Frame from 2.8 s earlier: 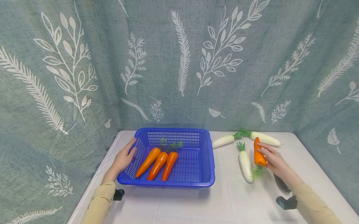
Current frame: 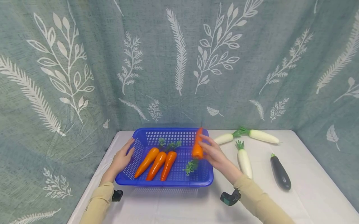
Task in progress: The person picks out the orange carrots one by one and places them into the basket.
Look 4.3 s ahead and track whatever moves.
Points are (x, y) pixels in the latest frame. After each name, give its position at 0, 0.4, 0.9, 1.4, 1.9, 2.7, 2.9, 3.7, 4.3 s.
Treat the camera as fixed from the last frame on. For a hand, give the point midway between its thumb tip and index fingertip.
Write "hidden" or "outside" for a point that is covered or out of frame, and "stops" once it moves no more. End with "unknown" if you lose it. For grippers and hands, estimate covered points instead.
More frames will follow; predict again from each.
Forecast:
orange carrot with green leaves: (198, 146) (193, 147) (189, 150) (186, 153) (183, 156) (179, 160) stops
right hand: (192, 138) (187, 140) (182, 143) (178, 146) (175, 150) (172, 157) (171, 159) (170, 159) (178, 145)

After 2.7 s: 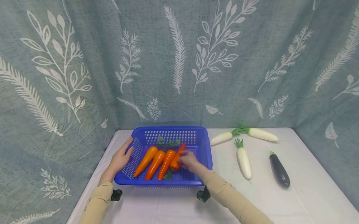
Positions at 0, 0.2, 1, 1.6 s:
right hand: (171, 156) (170, 158) (169, 158) (177, 143)

